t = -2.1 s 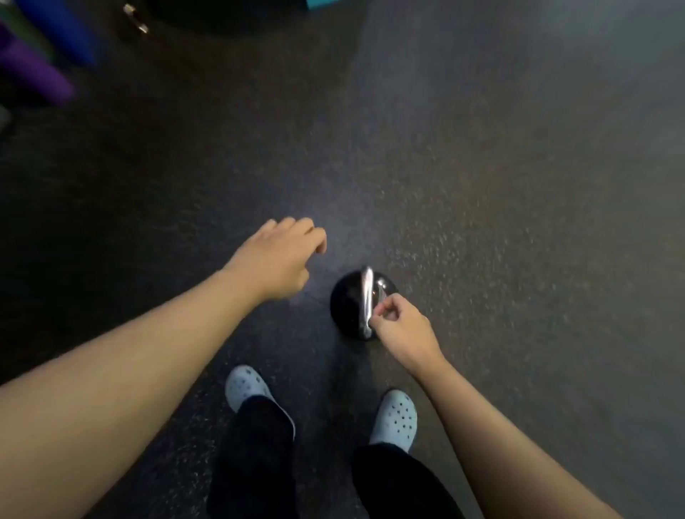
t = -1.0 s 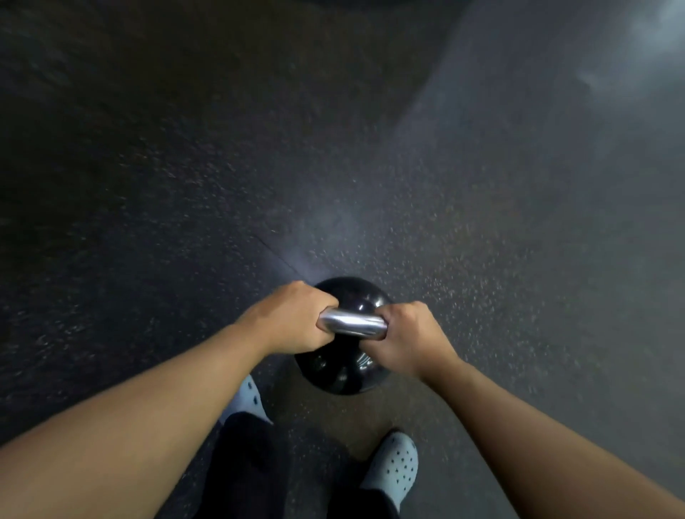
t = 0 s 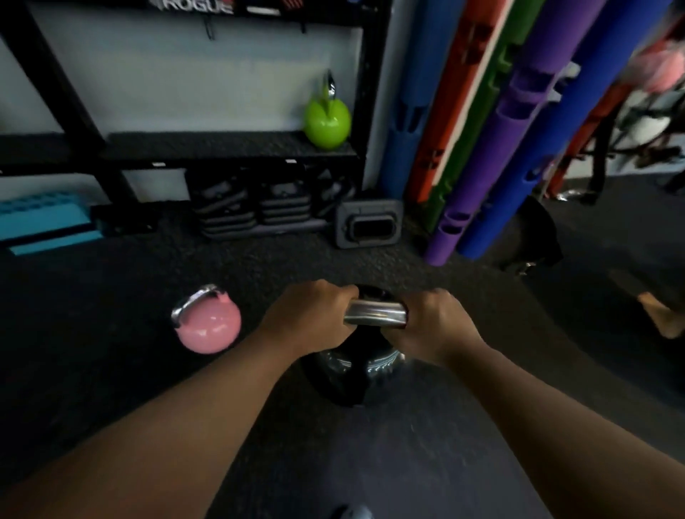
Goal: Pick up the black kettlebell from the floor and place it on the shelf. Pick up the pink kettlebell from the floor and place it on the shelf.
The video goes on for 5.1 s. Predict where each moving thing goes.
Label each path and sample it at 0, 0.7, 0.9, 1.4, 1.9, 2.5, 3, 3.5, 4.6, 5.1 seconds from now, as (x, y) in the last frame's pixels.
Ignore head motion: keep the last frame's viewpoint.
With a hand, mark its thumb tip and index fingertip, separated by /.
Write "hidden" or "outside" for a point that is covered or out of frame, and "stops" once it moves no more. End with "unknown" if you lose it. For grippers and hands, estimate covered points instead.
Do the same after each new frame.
black kettlebell: (356, 348) (278, 176) (271, 153) (276, 124) stops
pink kettlebell: (208, 322) (208, 322) (208, 322) (208, 322) (208, 322) (208, 322) (208, 322) (212, 322) (190, 209) (182, 133)
left hand: (348, 309)/(345, 301) (263, 141)/(260, 137) (258, 120)/(256, 115) (261, 94)/(264, 86) (261, 91)/(262, 83) (235, 110)/(230, 96) (149, 203)/(147, 195) (176, 309)/(176, 298) (159, 155)/(153, 158) (154, 92)/(149, 91)
right hand: (384, 318)/(388, 316) (286, 142)/(284, 141) (278, 122)/(275, 118) (282, 99)/(281, 93) (282, 95)/(283, 90) (250, 91)/(245, 81) (175, 180)/(169, 177) (212, 285)/(204, 284) (182, 153)/(187, 154) (173, 91)/(168, 87)

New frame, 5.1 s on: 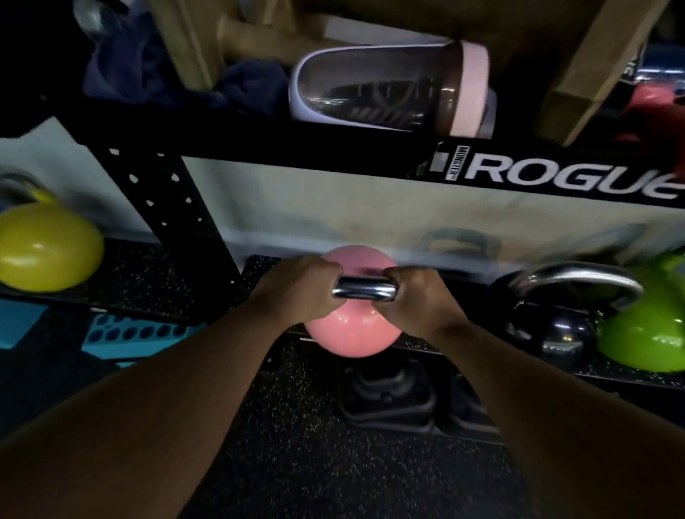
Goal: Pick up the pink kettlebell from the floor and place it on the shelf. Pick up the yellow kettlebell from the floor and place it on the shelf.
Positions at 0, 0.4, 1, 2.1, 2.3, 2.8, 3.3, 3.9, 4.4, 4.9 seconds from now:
pink kettlebell: (354, 304) (345, 288) (347, 279) hidden hidden hidden hidden hidden hidden hidden
left hand: (340, 294)/(332, 289) (336, 267)/(331, 259) (343, 232)/(339, 227) outside outside unknown
right hand: (380, 296)/(369, 278) (370, 271)/(368, 263) (375, 239)/(374, 232) outside outside unknown

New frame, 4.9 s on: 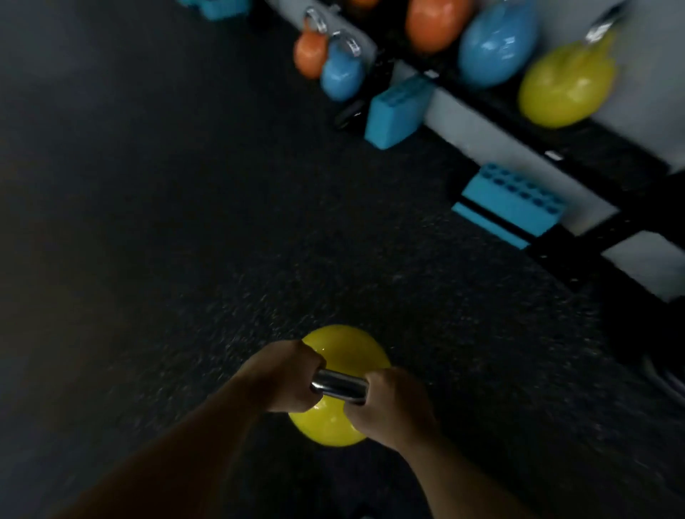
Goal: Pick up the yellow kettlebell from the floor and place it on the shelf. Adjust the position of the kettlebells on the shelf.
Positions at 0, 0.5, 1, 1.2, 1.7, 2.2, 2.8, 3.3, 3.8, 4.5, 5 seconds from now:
yellow kettlebell: (339, 385) (500, 249) (613, 163) (641, 136) (635, 129) (637, 129) (648, 124) stops
left hand: (324, 383)/(320, 376) (514, 208)/(503, 207) (659, 102)/(652, 100) outside (679, 69)/(678, 64) (683, 65)/outside outside outside outside outside outside
right hand: (354, 397)/(373, 394) (547, 220)/(554, 225) outside outside outside outside outside outside outside outside outside

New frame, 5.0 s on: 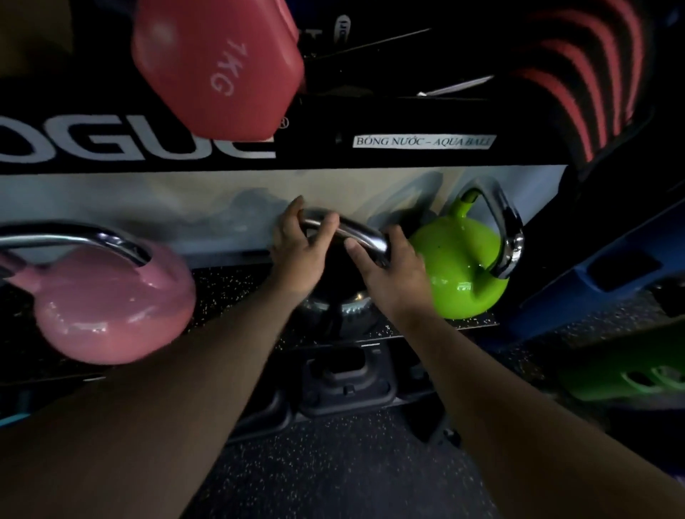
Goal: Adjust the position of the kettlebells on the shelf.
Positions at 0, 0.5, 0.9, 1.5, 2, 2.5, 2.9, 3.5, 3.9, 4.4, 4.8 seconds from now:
black kettlebell: (338, 289) (342, 294) (334, 291) (332, 290) (331, 292) (352, 272) stops
pink kettlebell: (113, 301) (113, 301) (113, 301) (113, 301) (113, 301) (113, 301) (125, 299) (117, 305) (105, 309) (95, 307) (96, 309)
left hand: (335, 218)/(305, 200) (333, 216)/(303, 204) (325, 198)/(316, 185) (324, 199)/(324, 187) (327, 203)/(326, 191) (133, 250)/(138, 255) outside outside outside/(26, 207) outside/(21, 193) outside/(18, 195)
right hand: (349, 246)/(369, 247) (376, 242)/(354, 248) (355, 247)/(342, 229) (352, 250)/(341, 230) (352, 252)/(343, 233) (206, 257)/(219, 210) (35, 241)/(88, 219) (54, 240)/(46, 254) (28, 252)/(21, 240) outside outside/(1, 243)

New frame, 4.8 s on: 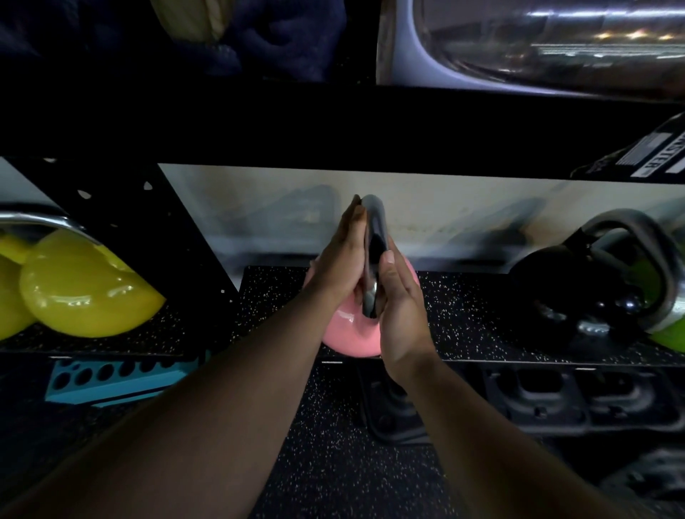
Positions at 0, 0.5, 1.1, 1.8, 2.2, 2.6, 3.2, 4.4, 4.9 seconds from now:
yellow kettlebell: (89, 284) (89, 284) (89, 284) (89, 284) (88, 279) (105, 282) (102, 288) (98, 288) (95, 288)
left hand: (359, 208)/(358, 193) (359, 209)/(357, 195) (263, 280)/(260, 276) outside outside outside (4, 198)/(5, 178) (8, 190)/(42, 177) (2, 192)/(38, 177)
right hand: (383, 254)/(370, 235) (386, 256)/(370, 237) (379, 261)/(381, 241) (5, 301)/(23, 286) outside/(38, 202) (11, 218)/(59, 200) outside/(11, 231) outside outside

